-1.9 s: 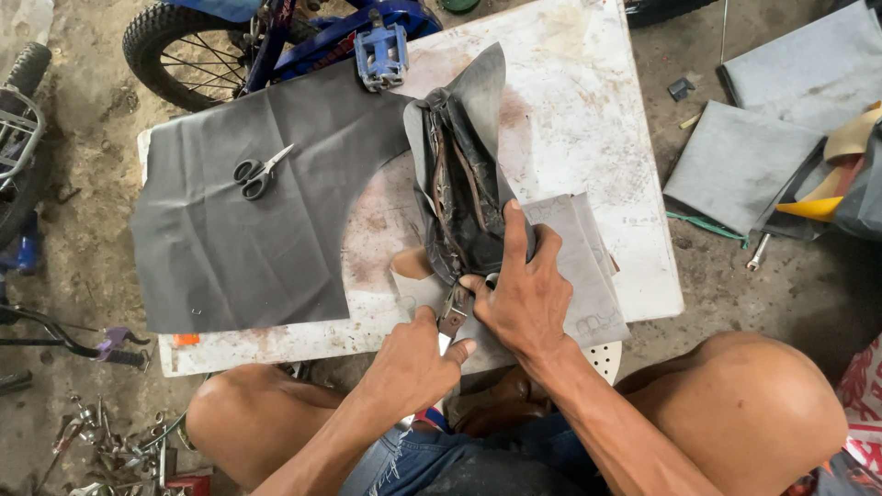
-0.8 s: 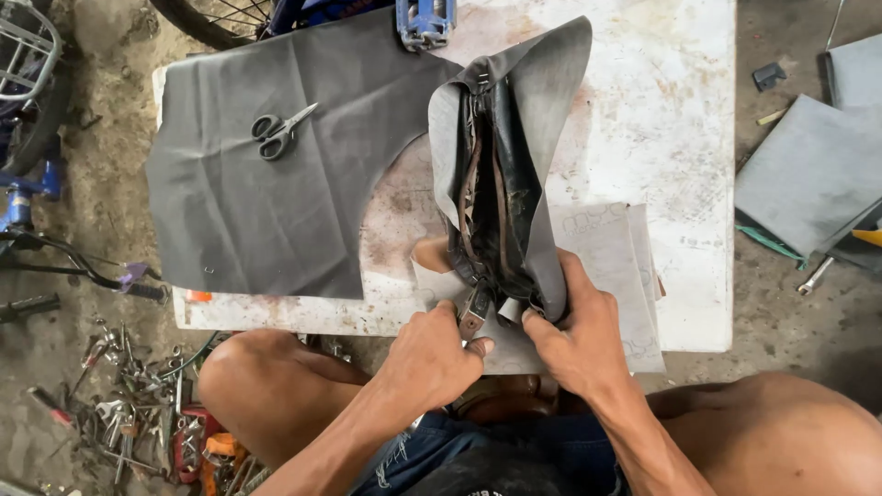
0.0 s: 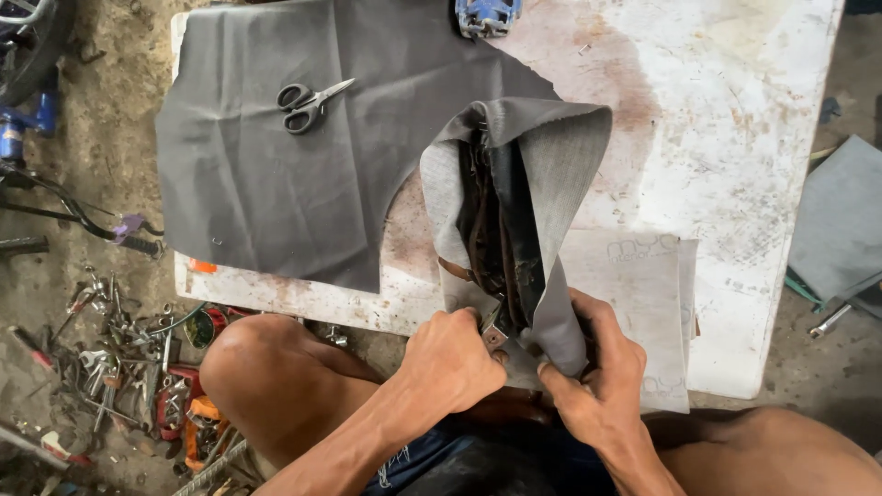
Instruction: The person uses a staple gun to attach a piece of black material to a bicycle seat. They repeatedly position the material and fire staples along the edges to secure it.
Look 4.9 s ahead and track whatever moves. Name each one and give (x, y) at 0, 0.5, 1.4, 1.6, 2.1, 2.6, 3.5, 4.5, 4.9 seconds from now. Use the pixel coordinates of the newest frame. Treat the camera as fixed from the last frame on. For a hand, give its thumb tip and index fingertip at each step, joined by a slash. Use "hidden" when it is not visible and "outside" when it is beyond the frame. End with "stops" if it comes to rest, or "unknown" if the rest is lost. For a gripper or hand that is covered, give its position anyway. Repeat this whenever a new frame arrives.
green and metal staple gun: (488, 339) (486, 342) (428, 341) (349, 299) (314, 249) (335, 243) stops
bicycle seat with black cover: (506, 227) (502, 231) (547, 209) (560, 227) (564, 259) (538, 442) (553, 443) (564, 376) (582, 319)
left hand: (493, 352)/(469, 346) (491, 357)/(473, 346) (440, 410)/(431, 384) (375, 357)/(333, 326) (375, 303)/(366, 284) outside outside (566, 436)/(574, 433) (558, 376)/(560, 374)
right hand: (549, 360)/(565, 293) (548, 366)/(562, 296) (565, 321)/(588, 269) (577, 316)/(590, 252) (593, 328)/(584, 280) (615, 409)/(570, 387) (653, 409)/(613, 425) (647, 391)/(604, 343) (632, 370)/(612, 304)

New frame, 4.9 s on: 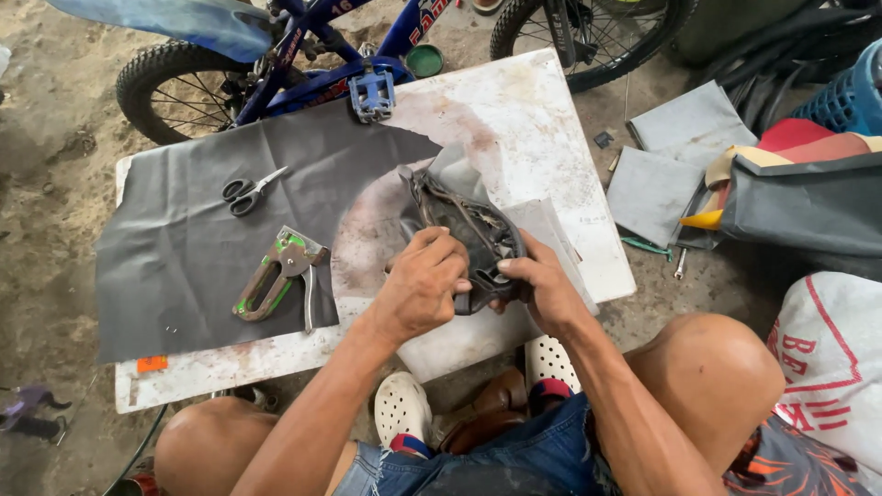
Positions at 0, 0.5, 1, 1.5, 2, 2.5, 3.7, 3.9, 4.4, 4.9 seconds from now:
green and metal staple gun: (281, 276) (281, 276) (281, 276) (281, 276) (281, 276) (283, 266) (429, 351) (433, 344) (435, 340) (434, 332)
bicycle seat with black cover: (466, 241) (441, 230) (438, 220) (434, 217) (442, 216) (445, 223) (456, 212) (456, 211) (453, 206) (449, 211)
left hand: (464, 284)/(462, 274) (448, 290)/(450, 283) (460, 288)/(450, 280) (454, 284)/(454, 279) (449, 293)/(450, 289) (295, 255)/(285, 252) (443, 364)/(416, 360) (445, 356)/(416, 354) (457, 338)/(423, 343) (453, 338)/(429, 336)
right hand: (506, 263)/(487, 240) (468, 311)/(476, 206) (459, 292)/(459, 217) (459, 284)/(466, 226) (455, 285)/(472, 235) (454, 293)/(474, 245) (447, 285)/(479, 241) (447, 283)/(477, 240) (448, 282)/(475, 243) (478, 283)/(467, 261)

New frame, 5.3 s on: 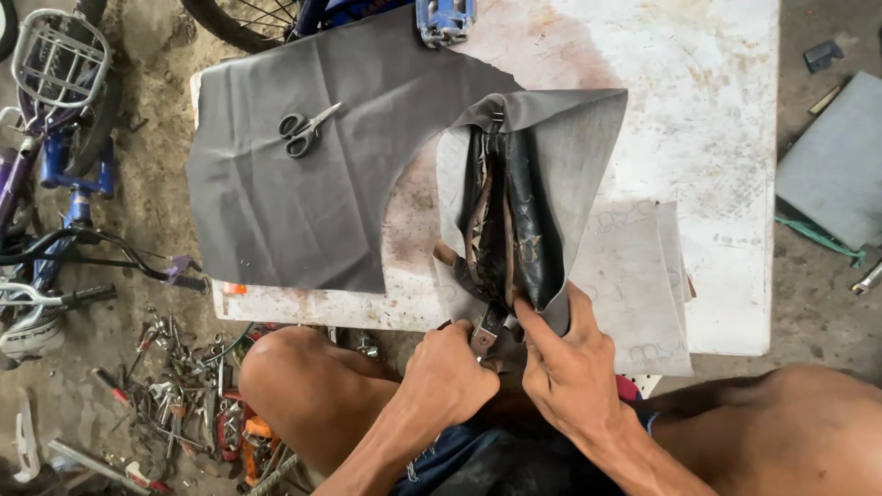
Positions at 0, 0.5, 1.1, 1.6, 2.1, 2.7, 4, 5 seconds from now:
green and metal staple gun: (481, 343) (478, 351) (471, 365) (330, 262) (352, 266) stops
bicycle seat with black cover: (510, 220) (507, 229) (536, 224) (542, 243) (555, 270) (555, 254) (540, 240) (572, 317)
left hand: (491, 363)/(471, 347) (481, 361)/(473, 352) (496, 392)/(468, 369) (365, 290)/(320, 269) (467, 342)/(499, 333) (513, 342)/(548, 328) (462, 289)/(462, 280) (542, 343)/(537, 280)
right hand: (538, 338)/(518, 300) (532, 347)/(513, 309) (543, 317)/(549, 277) (560, 300)/(574, 261) (609, 343)/(617, 288) (565, 337)/(577, 264) (508, 326)/(505, 293) (585, 287)/(595, 249)

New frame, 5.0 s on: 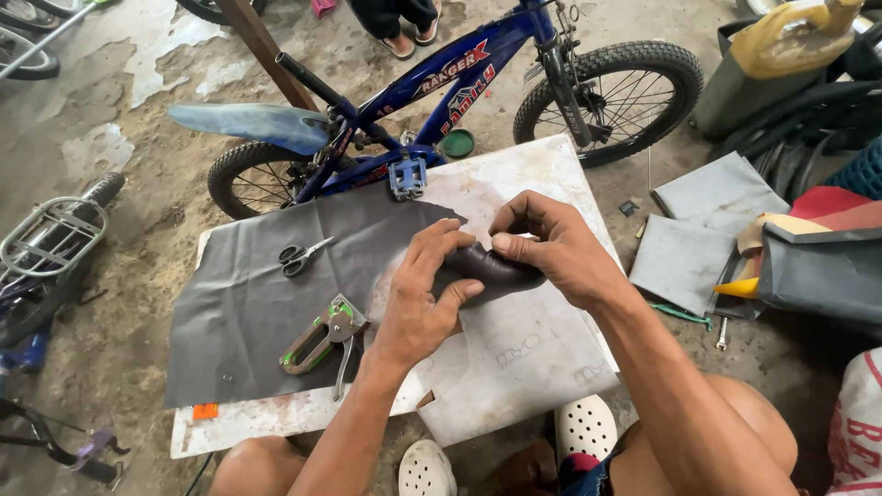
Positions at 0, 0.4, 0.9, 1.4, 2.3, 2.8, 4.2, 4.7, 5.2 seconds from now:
bicycle seat with black cover: (492, 266) (499, 271) (500, 280) (498, 288) (511, 319) (495, 314) (482, 296) (488, 300) (481, 287)
left hand: (479, 287)/(470, 241) (485, 293)/(474, 247) (505, 309)/(488, 261) (509, 314)/(493, 270) (505, 359)/(490, 320) (499, 367)/(499, 345) (478, 355)/(484, 354) (481, 366)/(489, 366) (461, 373)/(471, 333)
right hand: (494, 242)/(497, 232) (499, 264)/(493, 258) (500, 268)/(503, 268) (508, 272)/(514, 267) (512, 327)/(520, 302) (525, 368)/(533, 351) (512, 359)/(503, 339) (506, 370)/(507, 248) (486, 349)/(490, 266)

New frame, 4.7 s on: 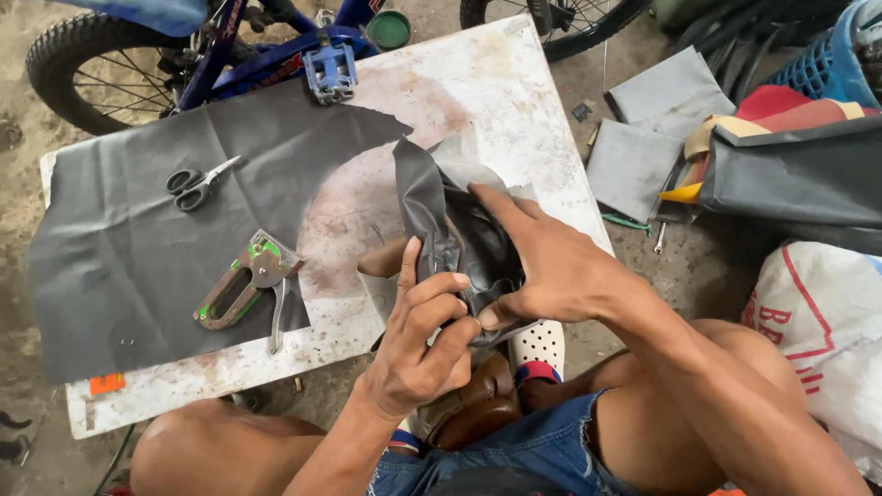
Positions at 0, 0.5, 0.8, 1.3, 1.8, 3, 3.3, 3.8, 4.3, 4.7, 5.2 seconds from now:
bicycle seat with black cover: (462, 245) (445, 228) (448, 232) (455, 229) (490, 261) (441, 159) (443, 153) (496, 218) (506, 231) stops
left hand: (459, 323)/(471, 325) (429, 326)/(439, 282) (442, 334)/(445, 273) (455, 328)/(450, 286) (477, 346)/(463, 295) (445, 164)/(437, 128) (448, 154)/(453, 116) (491, 209)/(492, 166) (491, 237)/(524, 188) (488, 243)/(515, 201) (498, 242)/(511, 230)
right hand: (488, 324)/(477, 179) (455, 297)/(453, 202) (492, 238)/(494, 200) (474, 272)/(477, 206) (560, 272)/(506, 194) (442, 244)/(448, 103) (435, 197)/(460, 91) (480, 209)/(491, 144) (493, 227)/(508, 164) (490, 226)/(507, 169) (493, 231)/(509, 174)

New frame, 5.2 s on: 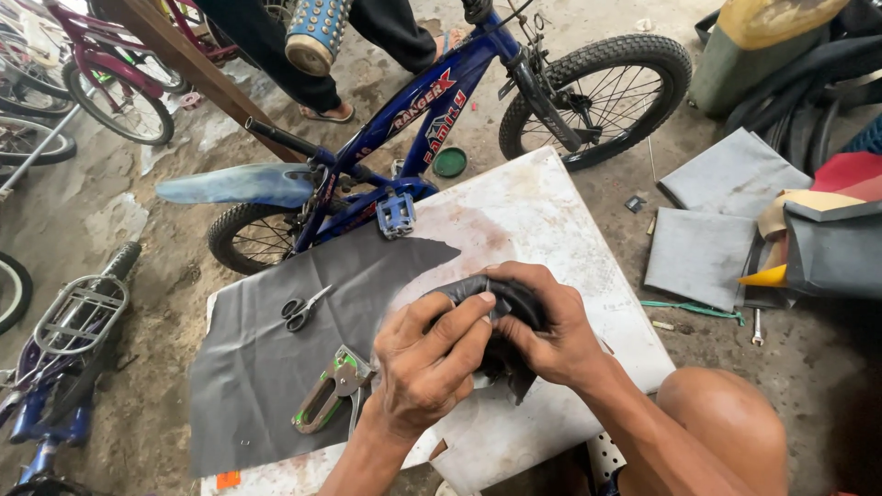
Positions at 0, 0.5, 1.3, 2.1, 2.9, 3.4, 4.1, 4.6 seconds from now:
bicycle seat with black cover: (492, 325) (491, 327) (488, 325) (479, 327) (471, 330) (463, 322) (504, 352) (519, 355)
left hand: (477, 334)/(483, 324) (463, 340)/(474, 318) (472, 348)/(478, 322) (475, 354)/(478, 326) (485, 358)/(483, 330) (475, 354)/(476, 331) (392, 432)/(345, 410) (355, 410)/(336, 378)
right hand: (490, 320)/(494, 272) (495, 320)/(498, 275) (494, 319)/(488, 289) (491, 323)/(485, 274) (501, 319)/(482, 281) (481, 287)/(483, 261) (444, 352)/(436, 333) (461, 352)/(441, 324)

